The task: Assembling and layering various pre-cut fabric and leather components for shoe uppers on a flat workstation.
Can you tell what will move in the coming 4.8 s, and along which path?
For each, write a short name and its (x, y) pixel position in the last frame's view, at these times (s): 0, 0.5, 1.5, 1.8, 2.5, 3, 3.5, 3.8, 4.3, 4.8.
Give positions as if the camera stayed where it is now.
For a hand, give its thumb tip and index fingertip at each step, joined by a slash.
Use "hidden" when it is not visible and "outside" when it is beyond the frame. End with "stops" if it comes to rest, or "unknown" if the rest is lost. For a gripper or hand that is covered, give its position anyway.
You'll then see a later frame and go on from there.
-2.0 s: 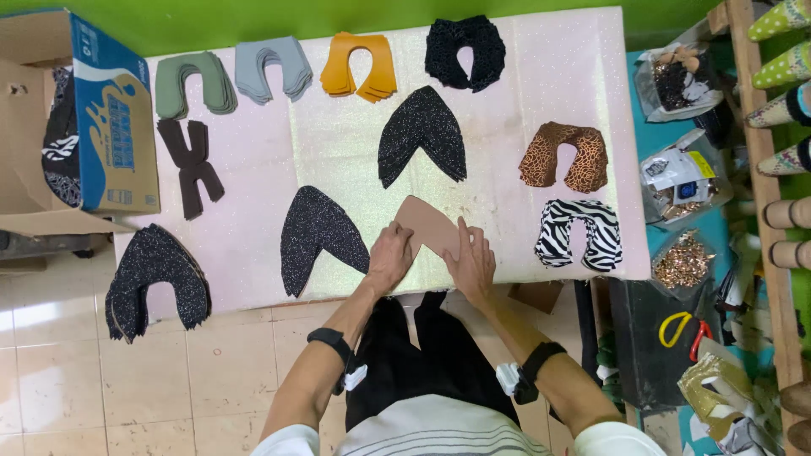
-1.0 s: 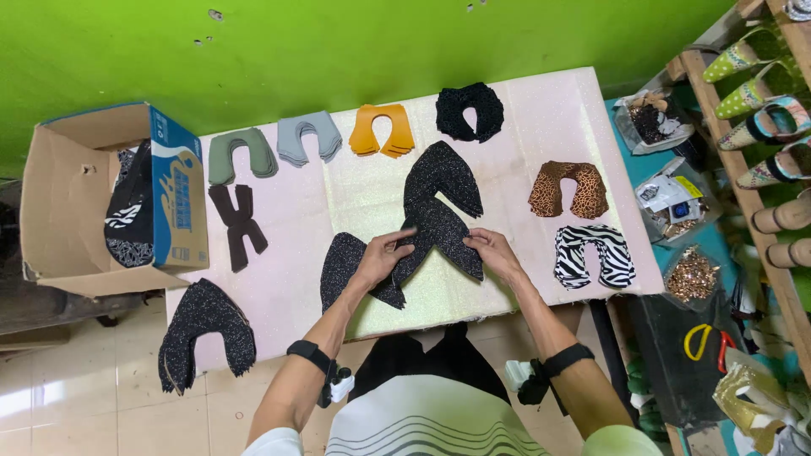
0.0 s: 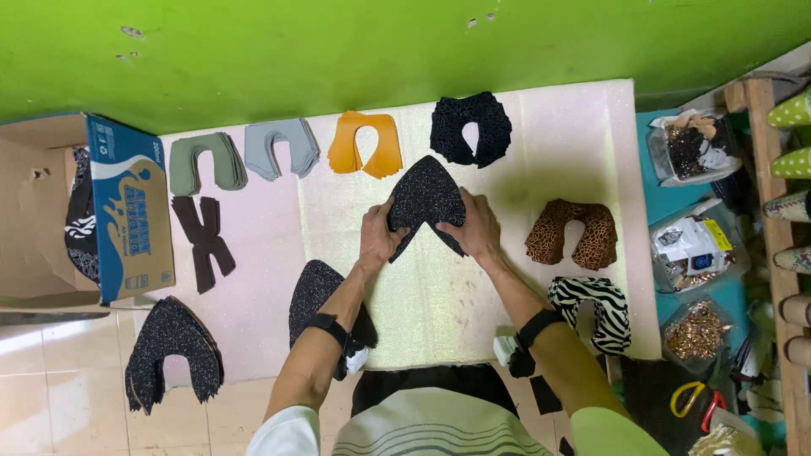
black glitter shoe upper with tan lining: (427, 194) (429, 189) (372, 201) (372, 201) hidden hidden hidden hidden hidden hidden
black glitter shoe upper with tan lining: (317, 289) (317, 289) (299, 285) (308, 284) (410, 195) (416, 195) (414, 196) (408, 200) stops
left hand: (407, 233)/(391, 201) (414, 238)/(395, 198) (275, 313)/(261, 288) (270, 288)/(272, 281) (367, 228)/(368, 208) (397, 258)/(382, 206) (383, 262)/(373, 232) (296, 283)/(292, 269) (279, 330)/(263, 294) (278, 334)/(266, 302)
right hand: (438, 228)/(466, 190) (441, 237)/(453, 202) (306, 321)/(311, 284) (316, 291)/(322, 286) (432, 220)/(433, 203) (421, 244)/(444, 202) (413, 248)/(431, 218) (344, 294)/(349, 280) (306, 330)/(305, 303) (304, 334)/(309, 299)

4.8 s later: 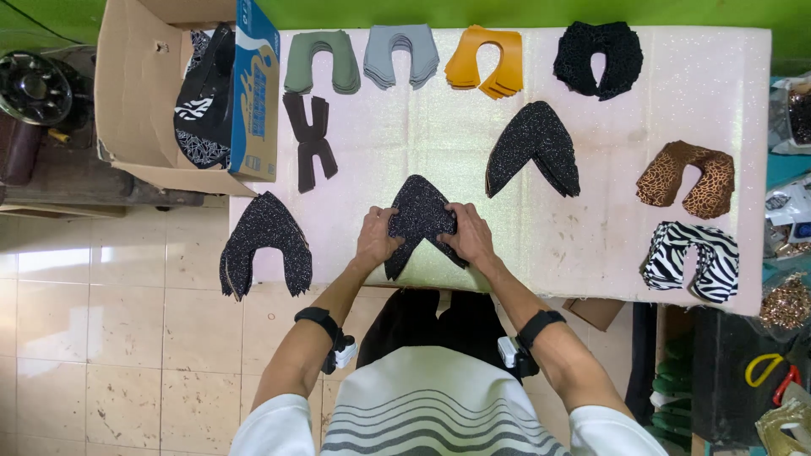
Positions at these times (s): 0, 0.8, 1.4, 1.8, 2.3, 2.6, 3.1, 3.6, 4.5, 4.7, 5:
black glitter shoe upper with tan lining: (419, 210) (491, 168) (540, 127) stops
black glitter shoe upper with tan lining: hidden (425, 219) (425, 219) (418, 203) (421, 208) (434, 204) (492, 152) (499, 133) (515, 225) (519, 221) (518, 215)
left hand: (401, 242)/(394, 208) (467, 190)/(466, 174) (475, 155)/(470, 141) (416, 223)/(399, 189) (411, 230)/(401, 196) (422, 213)/(415, 196) (473, 177)/(470, 158) (486, 163)/(483, 145) (542, 214)/(535, 215) (549, 194)/(549, 200) (544, 183)/(546, 189)
right hand: (438, 240)/(447, 206) (527, 190)/(527, 174) (572, 146)/(577, 136) (451, 210)/(454, 203) (445, 221)/(447, 201) (452, 200)/(456, 197) (530, 174)/(533, 146) (564, 175)/(566, 144) (556, 182)/(551, 183) (552, 185)/(550, 178) (555, 177)/(552, 170)

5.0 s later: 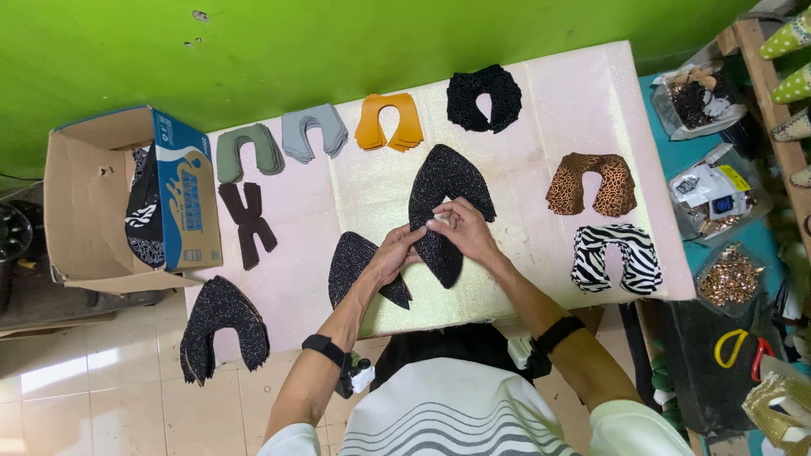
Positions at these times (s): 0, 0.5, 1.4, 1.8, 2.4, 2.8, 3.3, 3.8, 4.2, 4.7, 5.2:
left hand: (424, 229)/(433, 232) (420, 222)/(422, 217) (416, 238)/(424, 230) (399, 245)/(408, 234) (415, 295)/(420, 281) (424, 282)/(419, 263) (433, 263)/(431, 255) (431, 259)/(429, 254) (431, 259)/(429, 254) (418, 273)/(412, 265) (417, 266)/(414, 266)
right hand: (432, 222)/(432, 215) (431, 234)/(429, 229) (424, 240)/(421, 243) (469, 252)/(461, 256) (466, 280)/(462, 274) (455, 283)/(462, 253) (448, 267)/(450, 264) (444, 266)/(449, 264) (437, 270)/(443, 266) (430, 271)/(437, 264) (426, 275)/(435, 269)

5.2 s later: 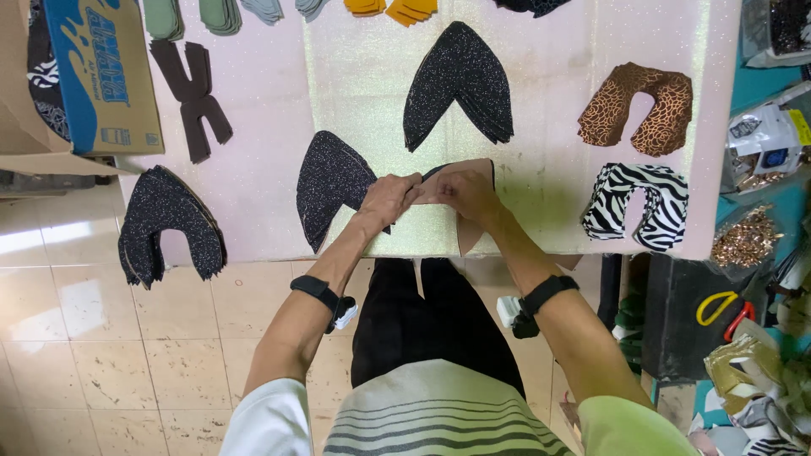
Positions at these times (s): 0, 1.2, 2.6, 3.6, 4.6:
left hand: (423, 190)/(418, 188) (410, 194)/(408, 192) (434, 225)/(443, 208) (456, 238)/(446, 203) (465, 230)/(468, 202)
right hand: (432, 202)/(444, 195) (412, 204)/(426, 201) (447, 188)/(447, 167) (448, 180)/(455, 174) (481, 188)/(485, 157)

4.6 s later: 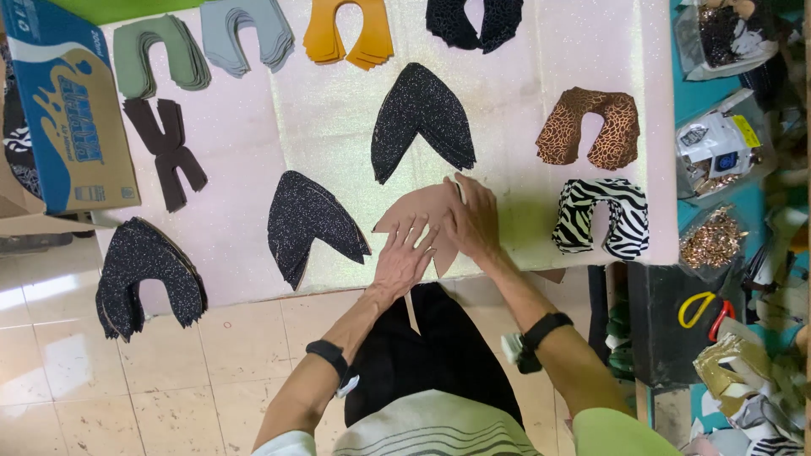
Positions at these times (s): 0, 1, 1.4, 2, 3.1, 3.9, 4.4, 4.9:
left hand: (433, 251)/(433, 223) (436, 256)/(438, 228) (438, 255)/(439, 225) (437, 254)/(432, 222) (440, 253)/(412, 208) (424, 255)/(385, 217) (424, 258)/(388, 220) (422, 259)/(398, 223)
right hand: (445, 209)/(445, 180) (440, 227)/(451, 225) (442, 222)/(446, 213) (456, 199)/(459, 185) (429, 254)/(433, 212) (439, 226)/(462, 183) (444, 219)/(465, 182) (441, 242)/(457, 215)

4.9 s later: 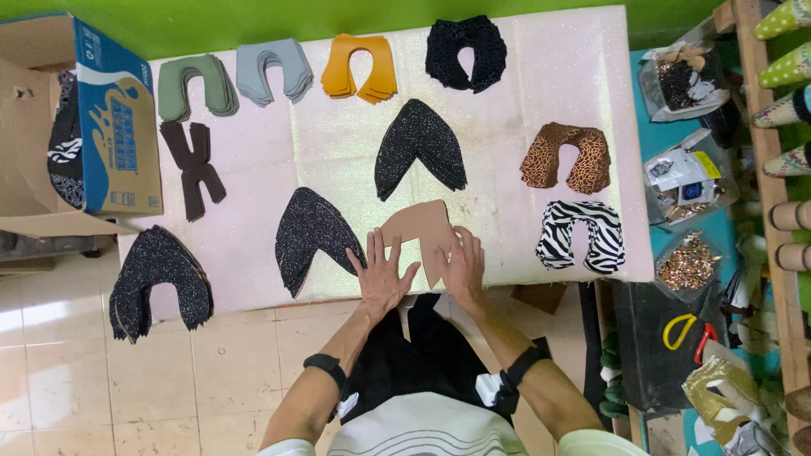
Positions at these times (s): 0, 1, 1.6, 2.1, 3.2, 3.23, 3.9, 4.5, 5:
black glitter shoe upper with tan lining: (424, 223) (405, 211) (411, 185) (425, 145) (439, 124) (439, 123) stops
black glitter shoe upper with tan lining: (310, 222) (310, 222) (310, 222) (310, 222) (310, 222) (310, 222) (281, 223) (298, 208) (386, 151)
stack of black glitter pointed uppers: (416, 134) (416, 134) (416, 134) (416, 134) (431, 122) stops
left hand: (417, 265)/(395, 232) (396, 231)/(396, 217) (364, 220)/(364, 196) (384, 167)/(380, 150) (335, 192)/(323, 170) (325, 199)/(311, 176) (261, 264)/(225, 231) (252, 223)/(259, 217) (327, 187)/(332, 162)
right hand: (435, 249)/(449, 225) (401, 212)/(388, 220) (427, 203)/(443, 215) (446, 143)/(451, 141) (408, 169)/(413, 139) (399, 174)/(402, 150) (272, 252)/(286, 214) (279, 219)/(284, 210) (392, 163)/(393, 150)

